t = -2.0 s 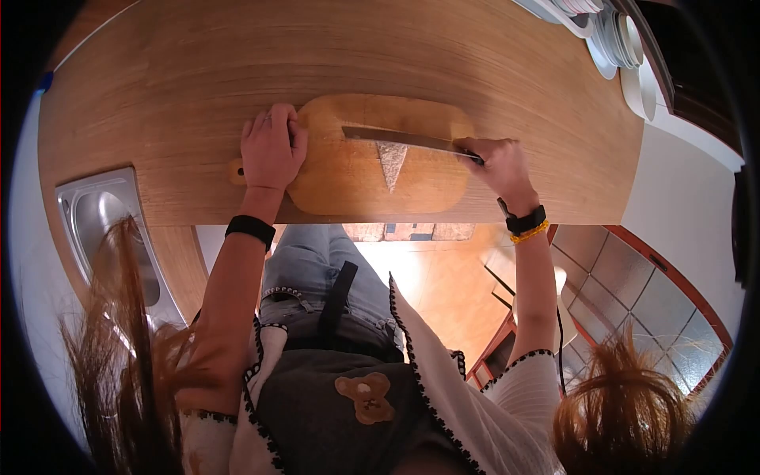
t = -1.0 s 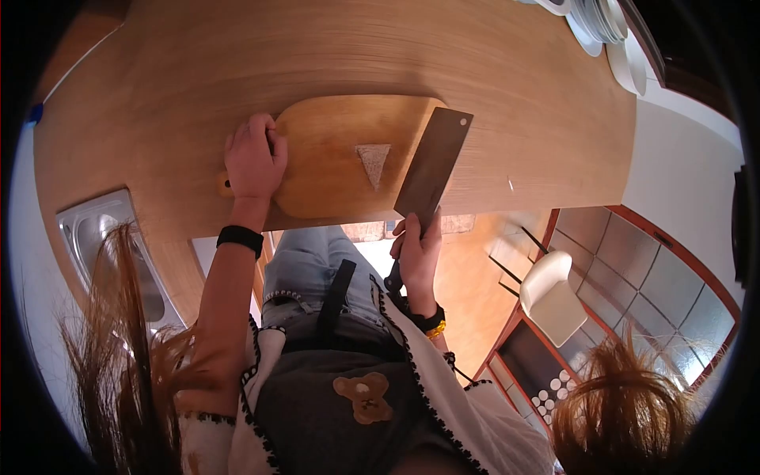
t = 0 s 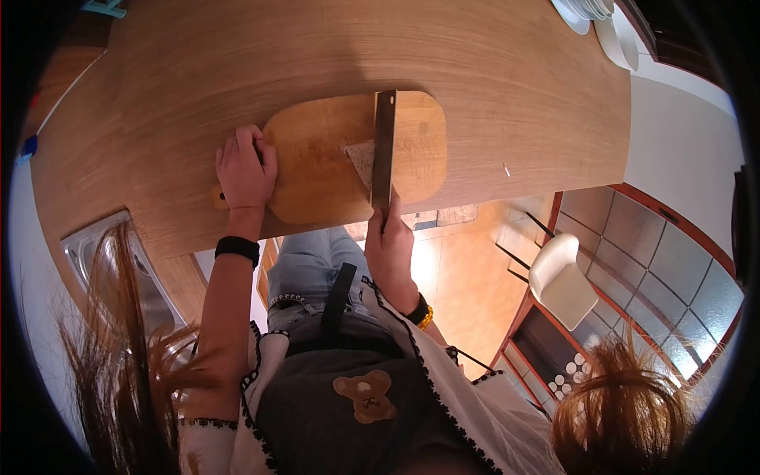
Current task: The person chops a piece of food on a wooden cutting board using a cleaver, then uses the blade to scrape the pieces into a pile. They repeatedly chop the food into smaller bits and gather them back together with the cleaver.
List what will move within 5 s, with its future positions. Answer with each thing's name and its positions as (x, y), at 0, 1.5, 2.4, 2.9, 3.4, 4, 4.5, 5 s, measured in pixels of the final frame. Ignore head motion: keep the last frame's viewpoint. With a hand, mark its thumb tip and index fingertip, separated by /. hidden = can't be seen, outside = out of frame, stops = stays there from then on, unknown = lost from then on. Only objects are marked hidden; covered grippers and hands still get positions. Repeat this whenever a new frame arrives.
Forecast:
steel cleaver with black handle: (384, 154) (355, 159) (364, 164) (387, 125) (359, 118) (431, 132) (431, 167) (380, 166)
right hand: (381, 213)/(391, 181) (370, 217)/(371, 183) (369, 222)/(374, 191) (428, 155)/(420, 137) (413, 128)/(403, 112) (438, 184)/(432, 185) (416, 216)/(423, 202) (378, 223)/(386, 195)

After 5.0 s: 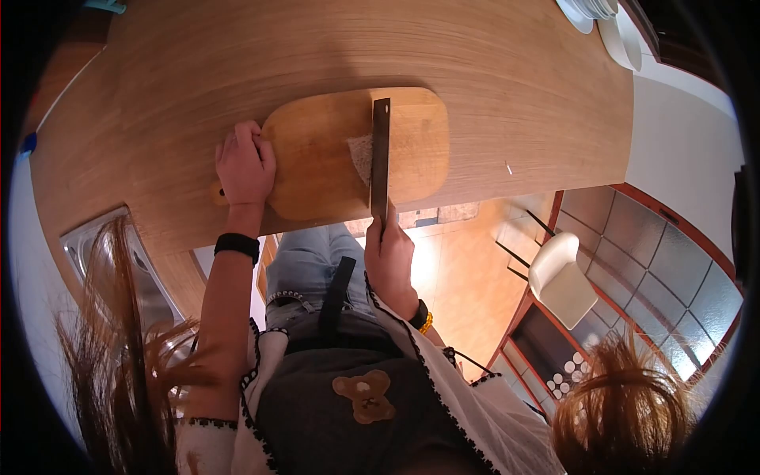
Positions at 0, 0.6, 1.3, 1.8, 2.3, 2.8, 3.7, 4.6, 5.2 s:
steel cleaver with black handle: (380, 163) (292, 169) (360, 156) (382, 124) (350, 100) (397, 101) (349, 163) (387, 155) (398, 152)
right hand: (378, 220)/(387, 192) (310, 230)/(312, 192) (369, 213)/(372, 183) (418, 167)/(415, 144) (398, 94)/(396, 84) (428, 139)/(425, 132) (363, 226)/(366, 194) (388, 218)/(395, 194) (389, 209)/(397, 188)

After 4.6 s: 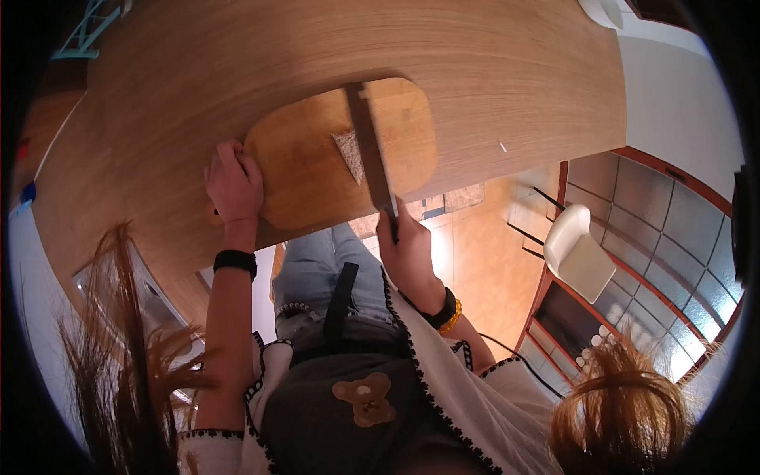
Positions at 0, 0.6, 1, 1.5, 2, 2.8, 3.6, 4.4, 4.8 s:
steel cleaver with black handle: (372, 151) (384, 146) (376, 148) (366, 146) (351, 146) (364, 192) (391, 144) (394, 146) (398, 136)
right hand: (382, 215)/(385, 189) (383, 205)/(388, 183) (375, 208)/(383, 181) (374, 211)/(379, 180) (364, 209)/(367, 178) (377, 248)/(380, 221) (393, 202)/(399, 175) (395, 203)/(400, 173) (398, 201)/(404, 179)

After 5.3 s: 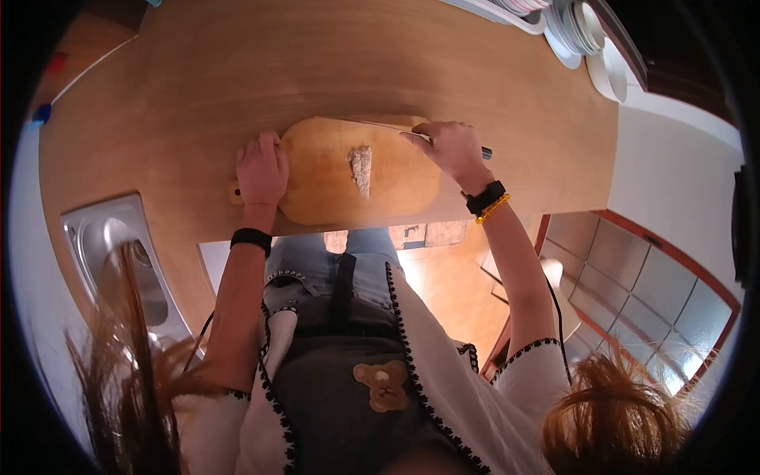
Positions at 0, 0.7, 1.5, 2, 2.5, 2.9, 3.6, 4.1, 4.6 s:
steel cleaver with black handle: (380, 125) (417, 123) (402, 173) (414, 174) (331, 169) (370, 165) (368, 169) (361, 169) (395, 133)
left hand: (274, 145)/(274, 142) (282, 137)/(278, 136) (292, 128)/(284, 132) (292, 131)/(287, 136) stops
right hand: (407, 138)/(419, 135) (434, 163)/(439, 158) (402, 223)/(409, 203) (395, 226)/(410, 208) (343, 219)/(345, 199) (383, 215)/(382, 196) (382, 222)/(384, 200) (372, 224)/(373, 201) (424, 165)/(423, 153)

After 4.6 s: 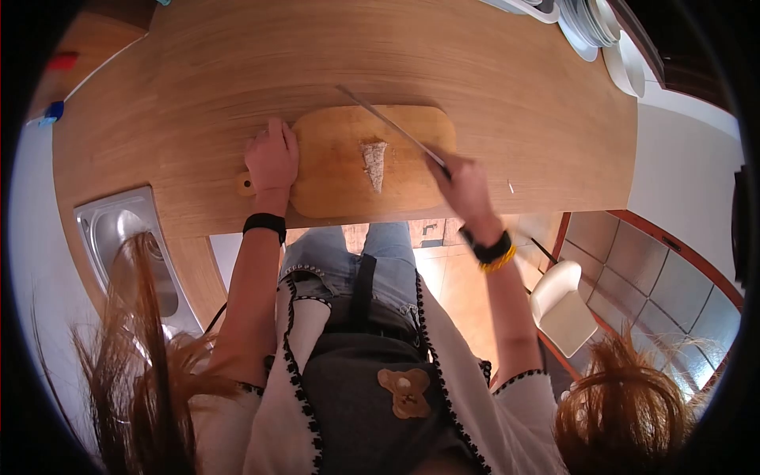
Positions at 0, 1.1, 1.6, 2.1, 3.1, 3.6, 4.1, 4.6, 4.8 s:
steel cleaver with black handle: (393, 126) (443, 150) (394, 167) (412, 167) (379, 164) (435, 160) (392, 161) (408, 160) (355, 171)
right hand: (424, 160)/(424, 147) (441, 192)/(437, 198) (396, 217)/(401, 200) (405, 218)/(410, 201) (387, 216)/(389, 199) (428, 206)/(428, 196) (389, 212)/(390, 206) (403, 215)/(406, 197) (370, 223)/(372, 197)

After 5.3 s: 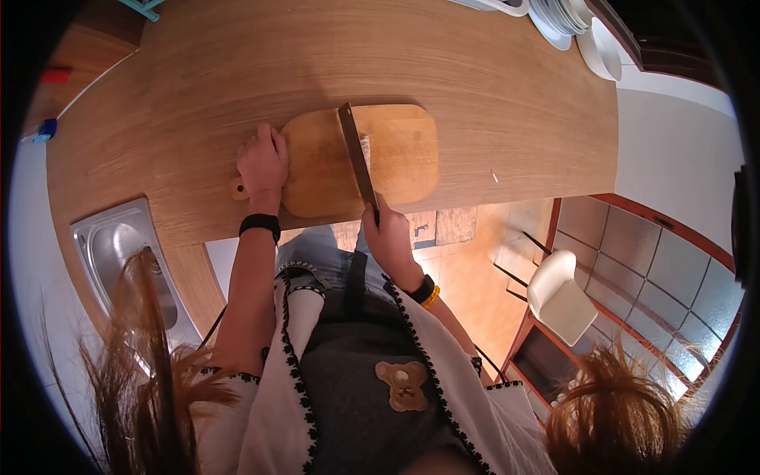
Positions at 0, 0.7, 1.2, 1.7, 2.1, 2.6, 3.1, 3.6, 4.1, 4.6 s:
steel cleaver with black handle: (359, 159) (378, 113) (381, 140) (409, 158) (384, 160) (391, 162) (348, 169) (352, 168) (379, 207) (386, 172)
right hand: (368, 206)/(370, 191) (412, 125)/(424, 121) (418, 141)/(420, 135) (406, 200)/(404, 204) (387, 207)/(387, 204) (386, 211)/(387, 202) (359, 217)/(360, 200) (369, 220)/(372, 200) (393, 241)/(389, 243) (384, 224)/(385, 212)

